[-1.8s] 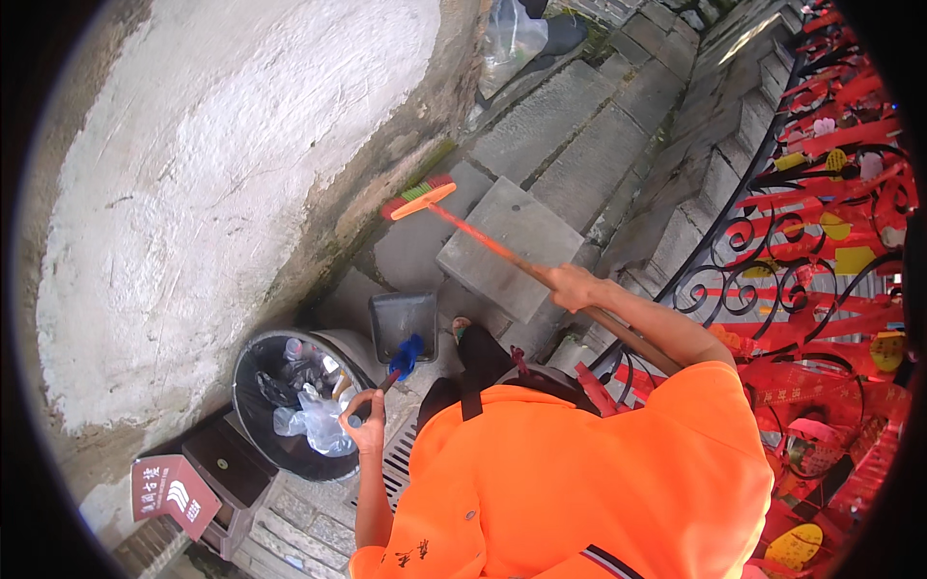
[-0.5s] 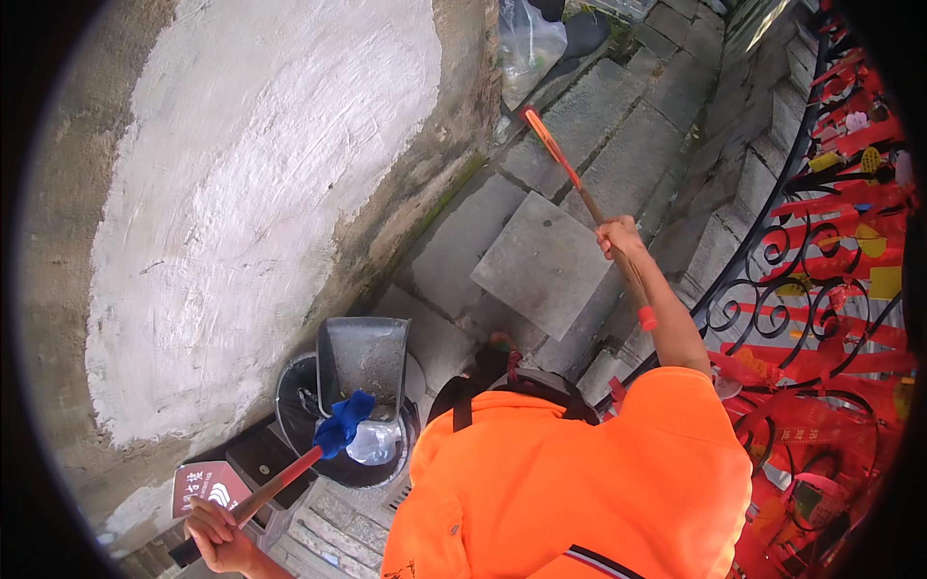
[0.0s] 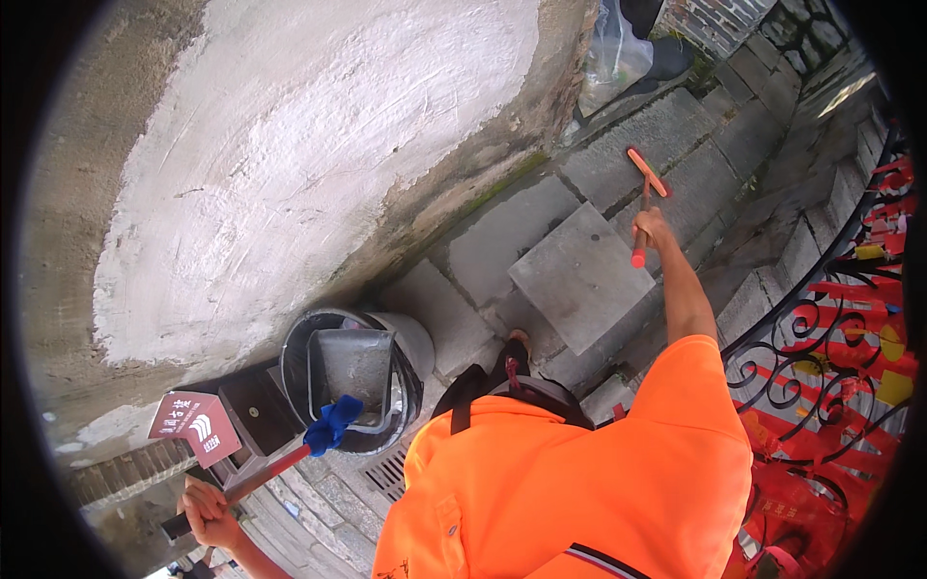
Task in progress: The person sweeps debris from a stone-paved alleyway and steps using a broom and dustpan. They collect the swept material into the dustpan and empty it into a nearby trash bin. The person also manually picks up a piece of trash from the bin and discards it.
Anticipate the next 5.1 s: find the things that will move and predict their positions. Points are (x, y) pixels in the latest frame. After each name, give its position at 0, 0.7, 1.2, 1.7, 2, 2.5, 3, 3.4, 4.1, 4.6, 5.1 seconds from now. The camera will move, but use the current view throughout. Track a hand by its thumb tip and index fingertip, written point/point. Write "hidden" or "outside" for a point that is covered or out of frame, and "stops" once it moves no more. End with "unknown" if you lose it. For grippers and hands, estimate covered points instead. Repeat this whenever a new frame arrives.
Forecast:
orange long-handled broom: (646, 200) (581, 238) (563, 255) (573, 259) (575, 261) (584, 262) (583, 263) (581, 262) (597, 184) (513, 262) (567, 200)
gray long-handled dustpan with blue cloth: (339, 408) (306, 437) (287, 425) (315, 408) (308, 395) (321, 447) (314, 414) (391, 327) (437, 252) (438, 247) (430, 261)
left hand: (186, 498)/(207, 519) (190, 486)/(207, 504) (263, 353)/(264, 372) (366, 294)/(352, 306) (353, 285)/(340, 305) (268, 305)/(262, 336) (84, 260)/(80, 331) (342, 231)/(327, 264) (429, 254)/(426, 261) (427, 244)/(422, 253) (412, 266)/(412, 275)
right hand: (636, 219)/(636, 218) (626, 282)/(623, 252) (601, 303)/(601, 274) (609, 314)/(605, 286) (611, 313)/(606, 295) (614, 309)/(611, 290) (610, 307)/(608, 282) (600, 302)/(601, 302) (616, 230)/(620, 236) (585, 343)/(590, 338) (588, 256)/(593, 263)

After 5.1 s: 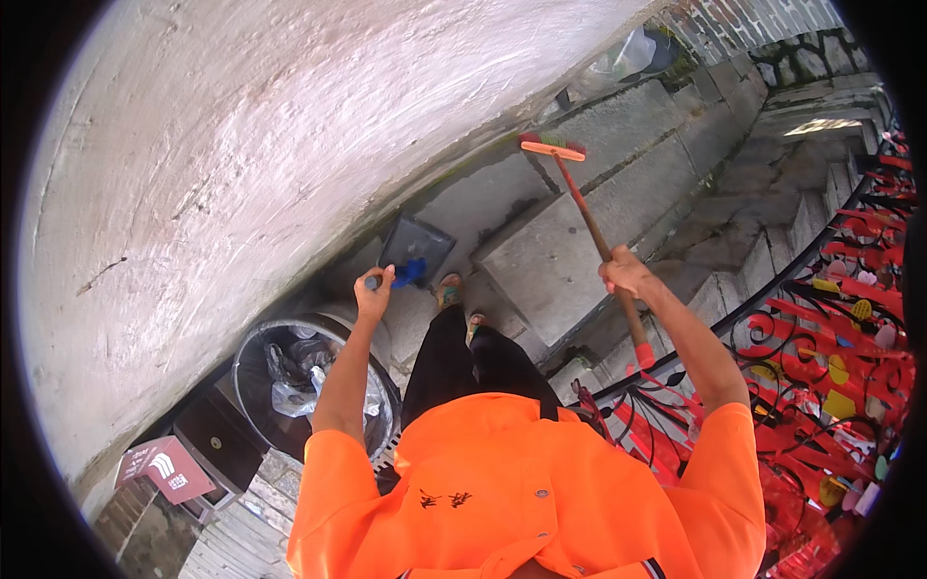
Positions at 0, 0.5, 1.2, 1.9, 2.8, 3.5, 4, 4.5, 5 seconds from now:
orange long-handled broom: (584, 211) (525, 291) (438, 305) (525, 271) (503, 306) (684, 239) (588, 240) (551, 287) (576, 256)
gray long-handled dustpan with blue cloth: (411, 262) (406, 275) (400, 331) (405, 315) (393, 278) (422, 277) (412, 278) (409, 283) (424, 307)
left hand: (392, 269)/(389, 278) (388, 294)/(386, 303) (389, 357)/(395, 363) (386, 337)/(387, 344) (372, 291)/(369, 297) (384, 303)/(380, 307) (388, 303)/(383, 304) (387, 306)/(384, 306) (398, 336)/(394, 338)
right hand: (602, 274)/(605, 281) (623, 374)/(618, 366) (542, 321)/(543, 315) (638, 325)/(633, 320) (612, 367)/(607, 360) (704, 292)/(701, 294) (626, 312)/(626, 309) (643, 351)/(633, 347) (592, 285)/(601, 292)

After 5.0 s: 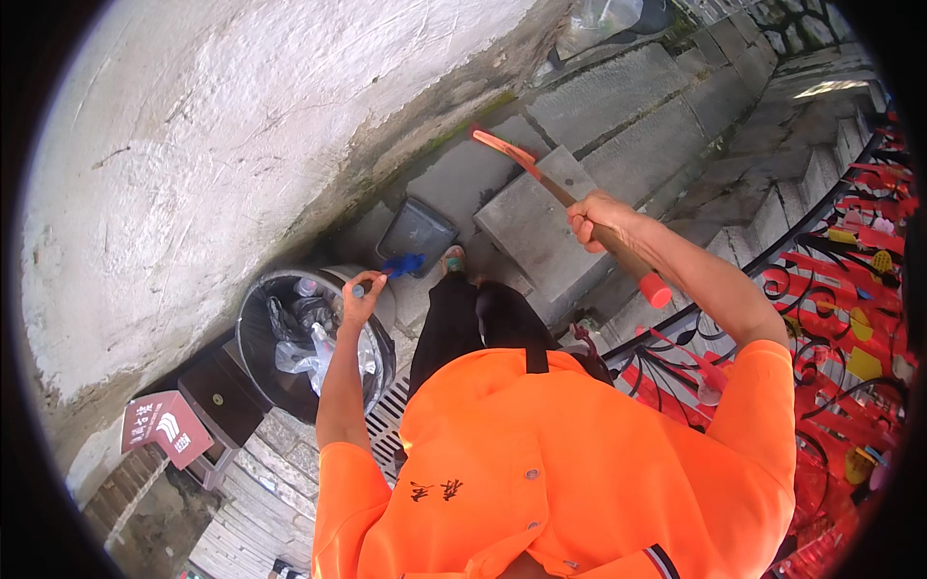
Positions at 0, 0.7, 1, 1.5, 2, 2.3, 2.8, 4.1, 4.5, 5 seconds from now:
orange long-handled broom: (547, 184) (444, 333) (461, 352) (494, 396) (579, 419) (632, 364) (629, 358) (581, 397) (579, 419) (546, 441)
gray long-handled dustpan with blue cloth: (410, 252) (410, 301) (410, 314) (425, 335) (436, 338) (438, 339) (439, 342) (429, 340) (431, 345) (441, 369)
left hand: (383, 280)/(380, 283) (408, 317)/(403, 320) (407, 330)/(402, 331) (411, 346)/(406, 344) (412, 345)/(408, 344) (413, 349)/(409, 346) (420, 349)/(414, 346) (414, 357)/(409, 352) (417, 358)/(412, 355) (423, 376)/(418, 371)
right hand: (568, 214)/(578, 220) (503, 388)/(512, 392) (514, 420)/(518, 423) (520, 477)/(519, 477) (564, 499)/(571, 491) (610, 419)/(622, 401) (613, 418)/(631, 396) (574, 461)/(583, 443) (574, 499)/(581, 471) (546, 511)/(557, 484)

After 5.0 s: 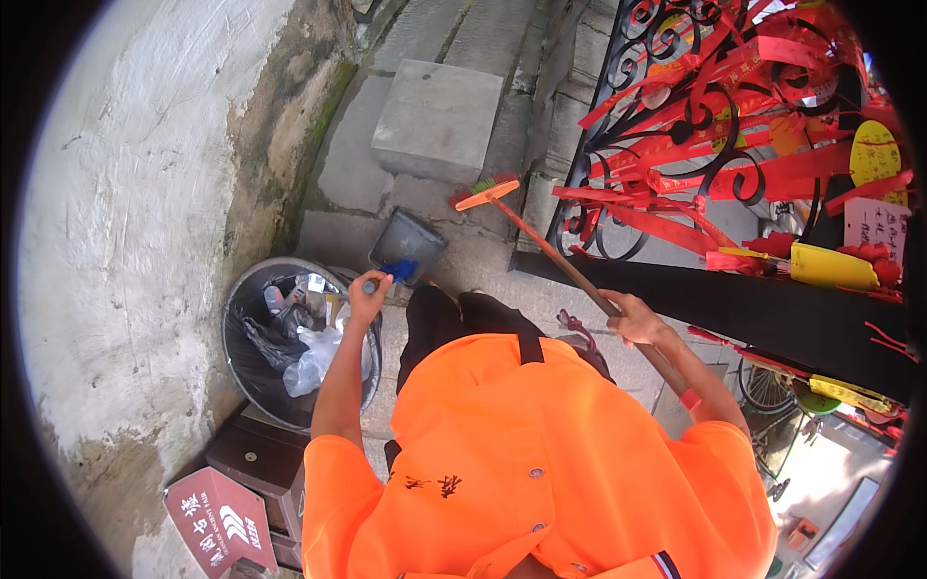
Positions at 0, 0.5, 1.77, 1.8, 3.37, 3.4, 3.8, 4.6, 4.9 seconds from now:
orange long-handled broom: (545, 246) (538, 286) (536, 316) (532, 324) (557, 368) (558, 369) (576, 372) (590, 377) (590, 379)
gray long-handled dustpan with blue cloth: (403, 259) (439, 282) (423, 317) (423, 318) (379, 553) (382, 551) (333, 442) (376, 497) (442, 497)
left hand: (390, 277)/(385, 278) (424, 293)/(417, 295) (412, 342)/(409, 340) (412, 342)/(409, 340) outside outside (422, 451)/(427, 439) (467, 414)/(463, 401) (496, 406)/(476, 418)
right hand: (613, 323)/(600, 290) (584, 364)/(575, 331) (574, 389)/(572, 358) (571, 396)/(570, 365) (592, 396)/(598, 404) (593, 397)/(599, 404) (606, 402)/(609, 402) stops

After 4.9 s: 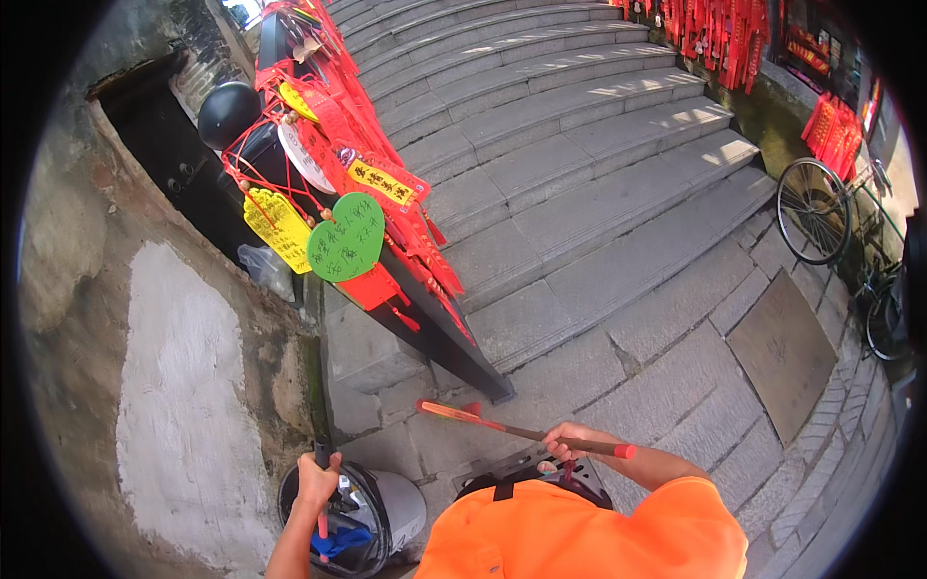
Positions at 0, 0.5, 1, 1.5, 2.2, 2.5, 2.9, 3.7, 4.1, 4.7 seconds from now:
orange long-handled broom: (504, 428) (504, 432) (473, 418) (336, 404) (316, 409) (344, 404) (368, 420) (369, 420) (329, 418) (336, 465)
gray long-handled dustpan with blue cloth: (333, 536) (297, 527) (312, 440) (351, 410) (333, 397) (350, 391) (363, 414) (361, 413) (333, 394) (327, 432)
small green leafy scrap: hidden hidden hidden hidden hidden (444, 324) (458, 328) (460, 336) (340, 358) hidden
left hand: (336, 456)/(328, 467) (156, 413)/(163, 438) (194, 382)/(205, 400) (346, 410)/(342, 404) (313, 414)/(312, 412) (288, 428)/(293, 431) (276, 427)/(284, 431) (279, 429)/(286, 432) (316, 430)/(321, 435) (338, 448)/(339, 450)
right hand: (543, 438)/(554, 441) (542, 438)/(552, 440) (506, 427)/(514, 427) (328, 401)/(332, 407) (376, 364)/(379, 367) (447, 339)/(451, 338) (460, 335)/(470, 331) (466, 337)/(467, 339) (349, 363)/(348, 363) (292, 447)/(289, 449)

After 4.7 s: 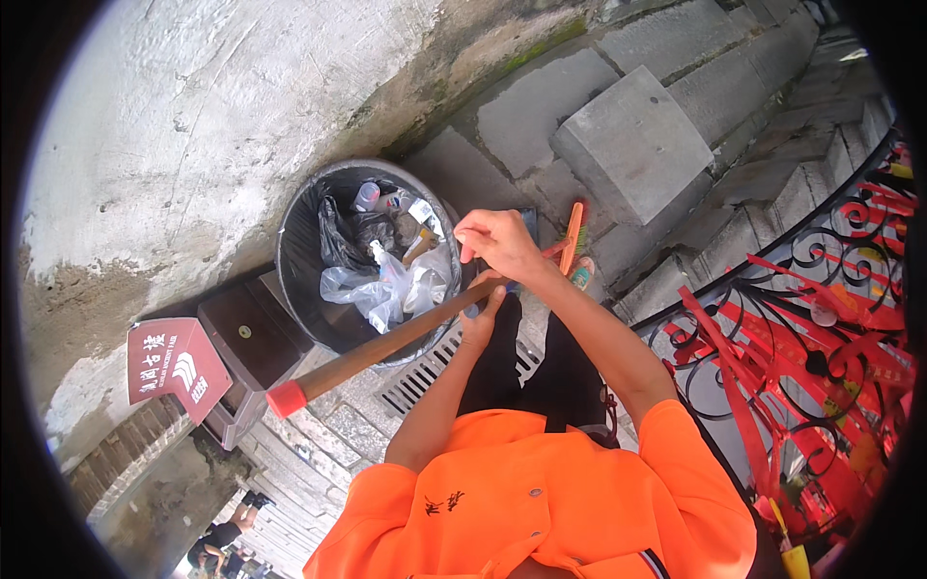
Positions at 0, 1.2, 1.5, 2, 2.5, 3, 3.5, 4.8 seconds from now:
orange long-handled broom: (471, 295) (486, 565) (463, 569) (450, 561) (437, 557) stops
gray long-handled dustpan with blue cloth: (514, 239) (520, 412) (533, 449) (563, 488) (558, 487) (554, 478) (552, 481) (548, 483)
left hand: (502, 290)/(495, 278) (570, 398)/(556, 391) (588, 446)/(574, 440) (596, 489)/(589, 484) (594, 497)/(591, 491) (561, 475)/(566, 473) (571, 475)/(574, 476) (556, 481)/(560, 475)
right hand: (460, 243)/(450, 229) (500, 563)/(496, 556) (472, 565)/(462, 564) (453, 559)/(449, 557) (437, 556)/(432, 554) stops

